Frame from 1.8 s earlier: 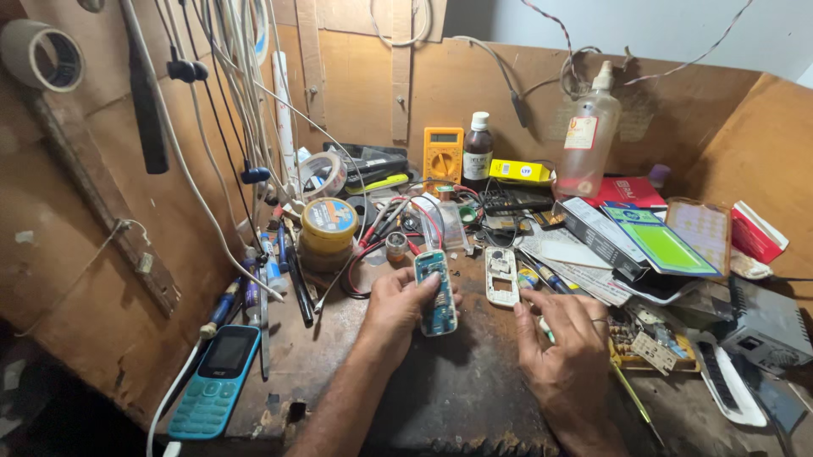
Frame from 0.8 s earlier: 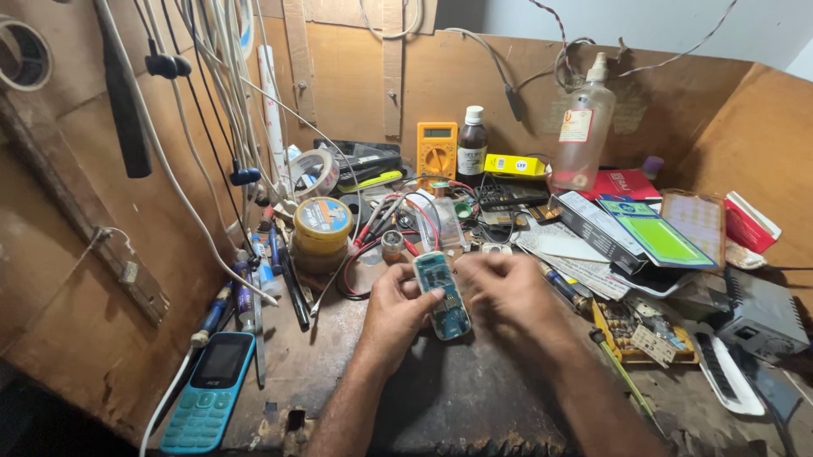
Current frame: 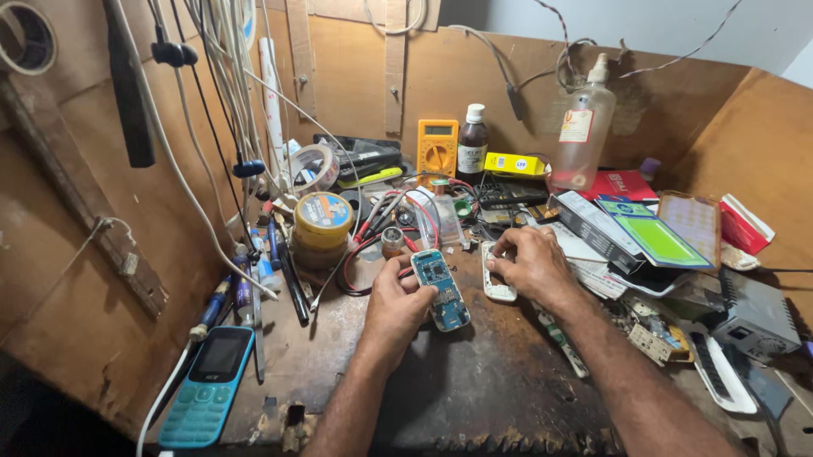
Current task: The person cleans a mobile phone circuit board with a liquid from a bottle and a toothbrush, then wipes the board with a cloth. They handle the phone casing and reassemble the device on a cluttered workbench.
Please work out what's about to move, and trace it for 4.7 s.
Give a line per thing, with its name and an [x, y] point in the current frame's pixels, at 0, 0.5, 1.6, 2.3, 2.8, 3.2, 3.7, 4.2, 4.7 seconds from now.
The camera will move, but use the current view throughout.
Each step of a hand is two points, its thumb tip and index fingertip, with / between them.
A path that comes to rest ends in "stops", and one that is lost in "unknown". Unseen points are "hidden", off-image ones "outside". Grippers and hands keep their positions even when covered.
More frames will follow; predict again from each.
opened phone with blue circuit board: [440, 289] [441, 291] [432, 277] [435, 275] [422, 267] [420, 267] [422, 267] [421, 280] [417, 277]
small metal shield cover: hidden hidden [512, 260] [491, 259] [476, 273] [468, 285] [473, 275] [458, 273] [454, 276]
left hand: [433, 290]/[425, 259] [437, 291]/[426, 258] [435, 269]/[421, 259] [431, 275]/[429, 259] [402, 254]/[430, 257] [409, 267]/[422, 257] [410, 256]/[427, 253] [451, 270]/[434, 258] [446, 276]/[423, 257]
right hand: [487, 266]/[500, 255] [488, 267]/[499, 254] [499, 263]/[507, 239] [488, 267]/[490, 239] [478, 277]/[473, 256] [474, 283]/[470, 264] [482, 271]/[479, 254] [469, 274]/[462, 260] [457, 294]/[456, 261]

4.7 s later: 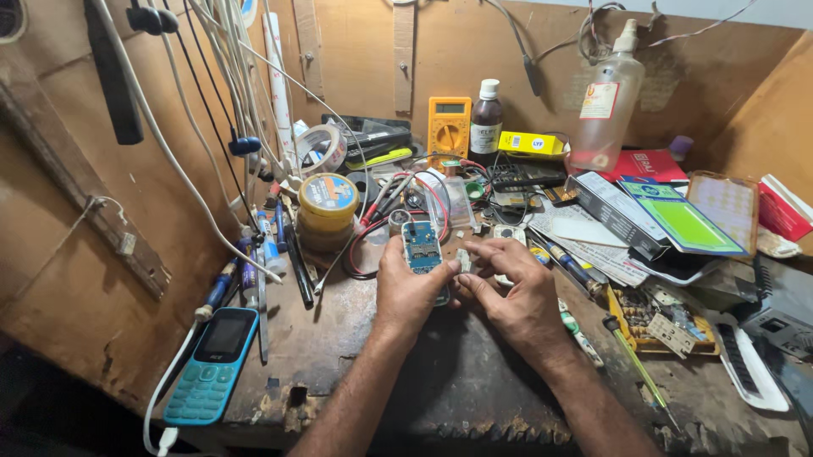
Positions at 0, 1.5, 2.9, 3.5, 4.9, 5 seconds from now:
small metal shield cover: [464, 260] [454, 267] [440, 265] stops
left hand: [456, 261]/[432, 241] [417, 254]/[395, 217] [422, 254]/[405, 220] stops
right hand: [466, 280]/[466, 245] [455, 282]/[462, 255] [444, 281]/[445, 261] stops

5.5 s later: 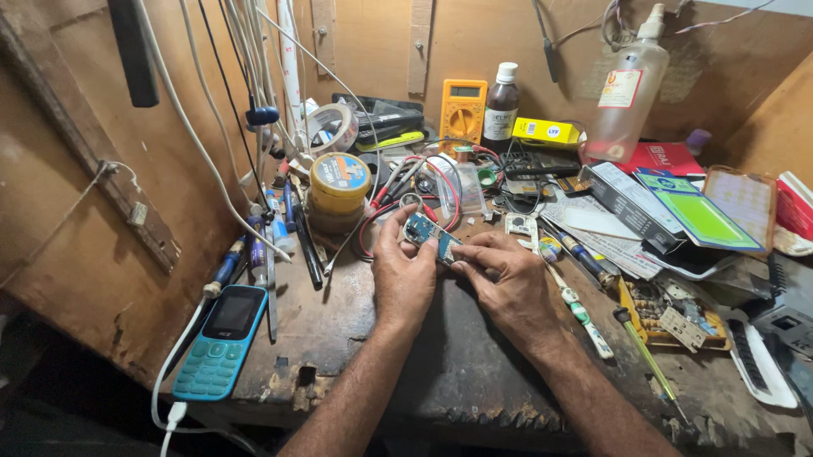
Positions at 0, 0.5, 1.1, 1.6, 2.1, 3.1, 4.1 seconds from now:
right hand: [456, 268]/[453, 246] [471, 256]/[473, 235] [452, 273]/[465, 246] [448, 272]/[462, 247] [449, 270]/[462, 242] [467, 255]/[467, 243] [464, 250]/[468, 246]

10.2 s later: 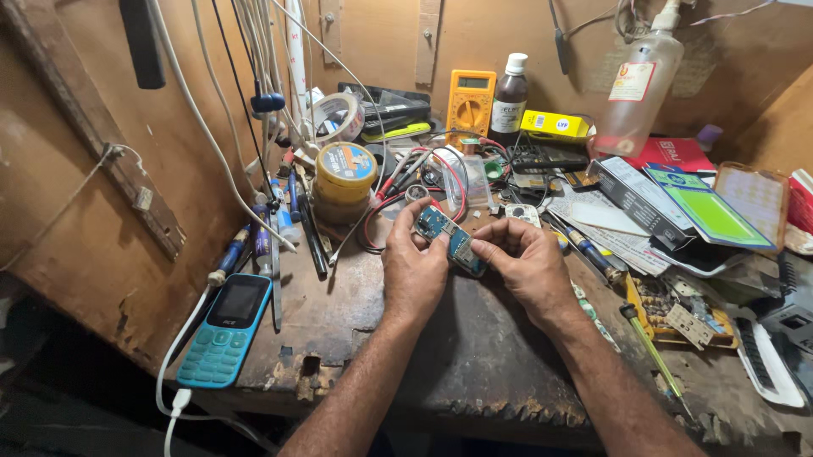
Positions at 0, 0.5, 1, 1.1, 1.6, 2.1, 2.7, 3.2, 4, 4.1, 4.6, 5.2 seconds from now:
small metal shield cover: [465, 253] [465, 252] [465, 252] [465, 252] [465, 251] [464, 252] [464, 251] [463, 251] [454, 238] [455, 238] hidden hidden
left hand: [444, 237]/[428, 201] [443, 236]/[427, 201] [444, 237]/[428, 200] [444, 235]/[428, 200] [444, 237]/[428, 200] [444, 236]/[428, 200] [446, 236]/[430, 198] [444, 237]/[430, 200] [431, 228]/[411, 200] [431, 227]/[413, 200] [434, 229]/[413, 204] [434, 232]/[411, 207]
right hand: [476, 246]/[473, 240] [474, 245]/[473, 239] [474, 245]/[475, 240] [473, 244]/[473, 241] [472, 244]/[474, 241] [471, 244]/[473, 241] [469, 244]/[473, 241] [468, 245]/[475, 237] [469, 248]/[474, 230] [454, 263]/[466, 227] [463, 262]/[451, 235] [459, 260]/[453, 226]

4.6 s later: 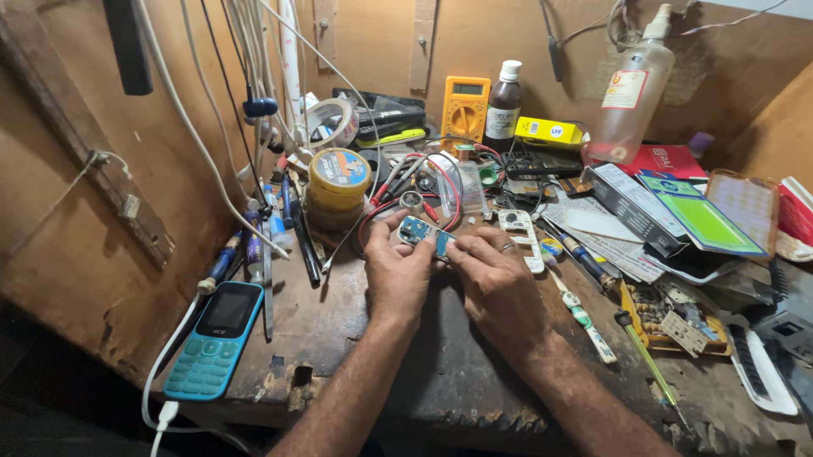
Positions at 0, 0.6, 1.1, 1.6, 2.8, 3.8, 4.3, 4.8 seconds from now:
opened phone with blue circuit board: [437, 241] [437, 241] [436, 240] [437, 234] [466, 239] [473, 256] [467, 272] [467, 269]
small metal shield cover: hidden hidden hidden [445, 243] [467, 255] [472, 271] [467, 286] [466, 282]
left hand: [431, 236]/[410, 211] [430, 239]/[408, 214] [429, 237]/[405, 215] [423, 227]/[405, 195] [456, 240]/[454, 247] [466, 261]/[464, 250] [466, 256]/[465, 241] [465, 253]/[462, 244]
right hand: [460, 270]/[448, 242] [456, 267]/[450, 233] [464, 269]/[449, 238] [499, 227]/[499, 212] [474, 243]/[468, 250] [491, 230]/[480, 233] [477, 242]/[469, 243] [490, 232]/[474, 233]

